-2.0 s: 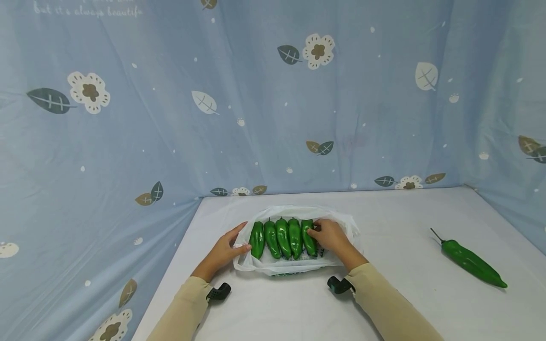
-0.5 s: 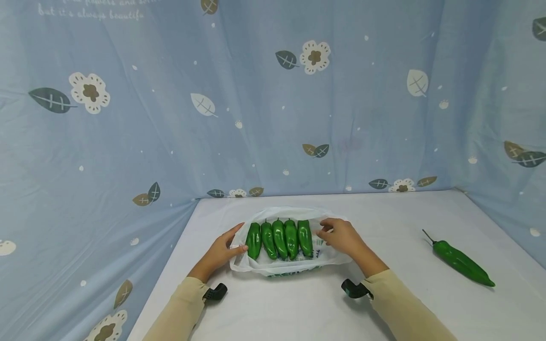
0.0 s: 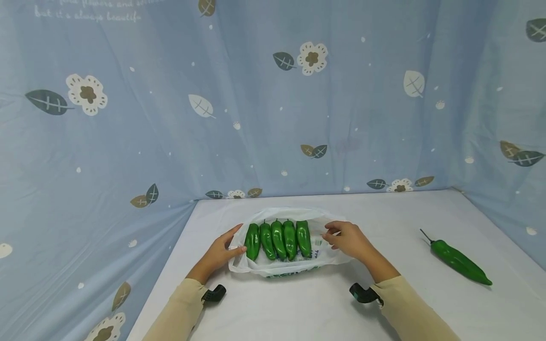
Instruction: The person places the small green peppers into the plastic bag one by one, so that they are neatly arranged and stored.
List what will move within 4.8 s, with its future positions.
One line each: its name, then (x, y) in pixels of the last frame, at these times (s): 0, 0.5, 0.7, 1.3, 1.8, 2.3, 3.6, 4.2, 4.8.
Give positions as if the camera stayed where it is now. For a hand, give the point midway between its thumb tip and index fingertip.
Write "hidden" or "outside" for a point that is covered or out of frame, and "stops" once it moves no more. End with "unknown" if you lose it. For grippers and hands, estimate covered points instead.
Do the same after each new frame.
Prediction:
right hand: (323, 233) (332, 234) (336, 235) (350, 236) (363, 238) (381, 242) (430, 243) (451, 247) (464, 251)

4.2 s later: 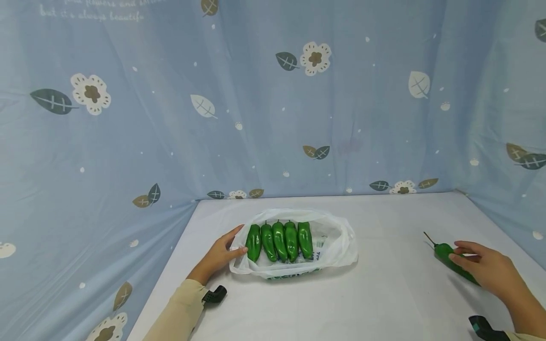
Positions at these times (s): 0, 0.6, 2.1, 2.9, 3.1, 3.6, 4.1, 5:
green pepper with long stem: (461, 265) (461, 265) (458, 266) (446, 260) (442, 257) (433, 252) (420, 246) (397, 236)
right hand: (455, 251) (468, 255) (459, 260) (450, 254) (445, 251) (436, 244) (424, 238) (400, 230)

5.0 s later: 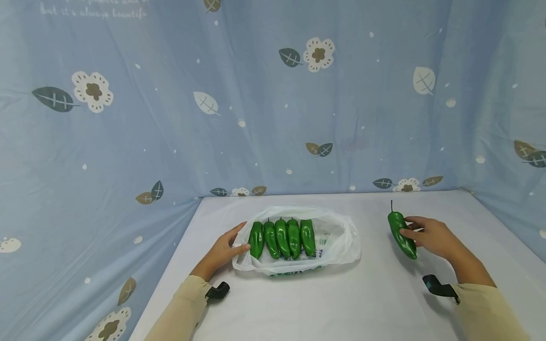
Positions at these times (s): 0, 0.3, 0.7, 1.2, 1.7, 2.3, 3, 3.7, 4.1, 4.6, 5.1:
green pepper with long stem: (401, 234) (394, 234) (383, 233) (372, 233) (361, 234) (348, 238) (331, 245) (329, 251) (327, 243) (323, 237) (319, 235)
right hand: (403, 228) (396, 227) (384, 227) (373, 225) (360, 225) (347, 229) (329, 238) (326, 244) (325, 237) (323, 231) (321, 231)

